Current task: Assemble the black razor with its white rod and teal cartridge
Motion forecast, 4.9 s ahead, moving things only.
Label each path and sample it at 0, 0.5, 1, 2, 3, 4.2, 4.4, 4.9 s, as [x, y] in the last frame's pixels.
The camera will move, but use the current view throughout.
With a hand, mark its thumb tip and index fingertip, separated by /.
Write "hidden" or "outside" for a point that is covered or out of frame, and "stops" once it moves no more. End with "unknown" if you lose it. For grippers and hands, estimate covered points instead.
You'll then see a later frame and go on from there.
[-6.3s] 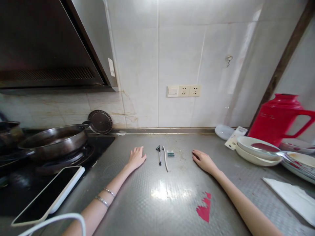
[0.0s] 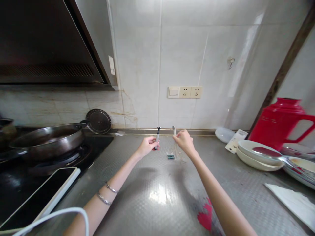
white rod-like toothbrush: [175, 136] [196, 127] [181, 131] [175, 134] [176, 134] [175, 136] [177, 134] [175, 136]
right hand: [175, 137]/[176, 140] [192, 125]/[189, 126] [183, 134]/[176, 131] [177, 137]/[172, 134] stops

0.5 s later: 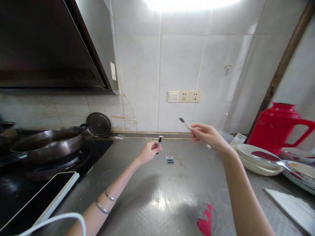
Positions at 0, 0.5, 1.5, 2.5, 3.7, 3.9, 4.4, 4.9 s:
white rod-like toothbrush: [194, 132] [180, 136] [174, 139] [175, 139] [174, 141] [176, 139] [174, 141] [173, 143]
right hand: [191, 130]/[188, 131] [181, 138]/[176, 136] [176, 142]/[171, 139] [176, 141]/[170, 138] [178, 144]/[172, 140] stops

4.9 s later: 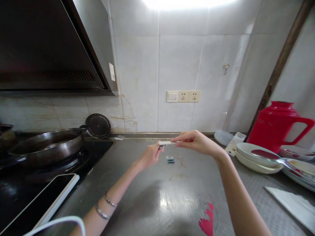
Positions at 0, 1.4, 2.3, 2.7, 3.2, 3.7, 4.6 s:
white rod-like toothbrush: [174, 142] [173, 142] [174, 139] [174, 137] [172, 138] [172, 138] [172, 152]
left hand: [162, 149]/[164, 151] [160, 147]/[162, 149] [160, 148]/[163, 149] [162, 149]/[163, 150] [164, 153]/[162, 150] [166, 155]/[163, 152] [161, 153]/[160, 148]
right hand: [178, 144]/[172, 141] [176, 143]/[170, 139] [176, 140]/[170, 137] [177, 139]/[171, 137] [174, 140]/[169, 137] [174, 140]/[169, 137] [167, 143]/[166, 138]

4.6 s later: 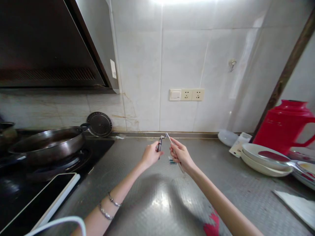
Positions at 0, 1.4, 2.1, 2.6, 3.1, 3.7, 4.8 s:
black and silver razor handle: [160, 146] [160, 148] [159, 148] [161, 152] stops
white rod-like toothbrush: [175, 153] [173, 161] [165, 158] [168, 153] [172, 152] [170, 153] [169, 154]
left hand: [164, 153]/[162, 147] [162, 156]/[162, 150] [161, 155]/[161, 150] [165, 157]/[164, 153] [165, 159]/[164, 153] [167, 158]/[166, 154] [166, 157]/[165, 151]
right hand: [170, 143]/[169, 137] [170, 152]/[170, 145] [165, 159]/[164, 148] [167, 155]/[167, 145] [170, 153]/[171, 144] [170, 156]/[169, 145] [171, 157]/[168, 146]

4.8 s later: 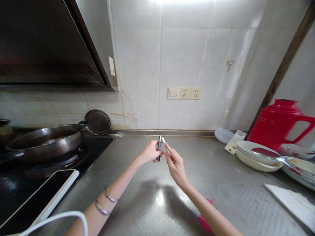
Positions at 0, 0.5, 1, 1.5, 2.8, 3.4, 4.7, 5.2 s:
black and silver razor handle: [159, 147] [158, 145] [158, 150] [158, 146] [158, 145] [160, 143] [161, 142] [160, 140]
white rod-like toothbrush: [167, 150] [171, 148] [169, 142] [178, 133] [177, 134] [174, 135] [175, 134] [179, 131]
left hand: [163, 153]/[163, 148] [158, 153]/[159, 150] [161, 156]/[161, 151] [164, 142]/[161, 149] stops
right hand: [168, 153]/[166, 142] [170, 152]/[170, 142] [169, 145]/[166, 134] [177, 135]/[173, 132] [175, 135]/[172, 133] [172, 136]/[169, 134] [173, 136]/[169, 134] [177, 133]/[174, 130]

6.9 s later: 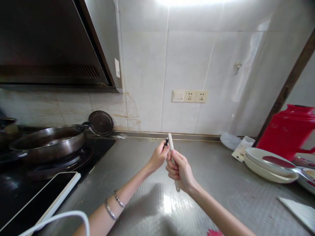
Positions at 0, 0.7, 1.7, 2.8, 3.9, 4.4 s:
black and silver razor handle: [165, 144] [167, 146] [167, 146] [167, 147] [169, 152] [169, 151]
white rod-like toothbrush: [174, 161] [180, 161] [175, 168] [193, 134] [183, 157] [182, 156]
left hand: [169, 146]/[168, 149] [171, 148]/[170, 151] [172, 148]/[170, 151] [172, 149]/[172, 149] [172, 154]/[175, 154] [172, 154]/[174, 154]
right hand: [171, 153]/[170, 162] [179, 152]/[177, 161] [175, 154]/[173, 164] [194, 136]/[186, 129] [184, 155]/[175, 153] [183, 155]/[174, 152]

